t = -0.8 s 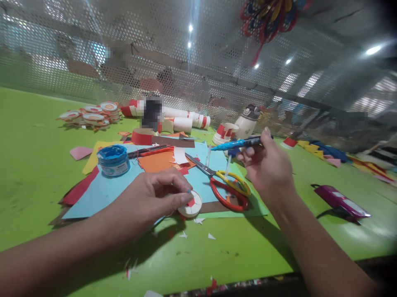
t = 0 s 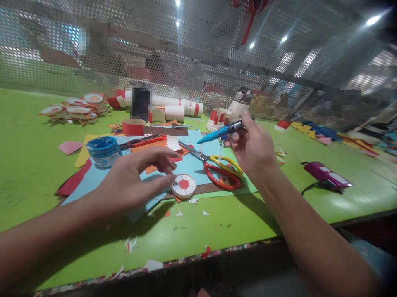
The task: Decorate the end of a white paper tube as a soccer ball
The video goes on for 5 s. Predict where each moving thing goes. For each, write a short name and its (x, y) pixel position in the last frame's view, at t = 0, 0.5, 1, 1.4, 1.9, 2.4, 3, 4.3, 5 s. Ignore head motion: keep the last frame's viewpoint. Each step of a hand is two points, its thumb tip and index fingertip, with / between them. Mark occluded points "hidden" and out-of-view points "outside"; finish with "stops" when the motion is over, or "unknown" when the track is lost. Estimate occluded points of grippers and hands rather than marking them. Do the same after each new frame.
black pen with blue-painted tip: (226, 130) (211, 149) (202, 156) (197, 158) (195, 160) stops
left hand: (175, 177)/(179, 161) (177, 195)/(183, 154) (185, 195)/(184, 155) (185, 195)/(185, 156) (185, 196)/(185, 156) (186, 196)/(185, 157) (186, 196)/(185, 157) (185, 197)/(185, 158) (185, 197)/(188, 159)
right hand: (249, 103)/(241, 126) (220, 128)/(215, 142) (204, 143)/(206, 154) (199, 149)/(200, 156) (197, 149)/(198, 158) (197, 150)/(198, 157) (196, 151)/(198, 158) (195, 153)/(199, 159) (191, 157)/(197, 162)

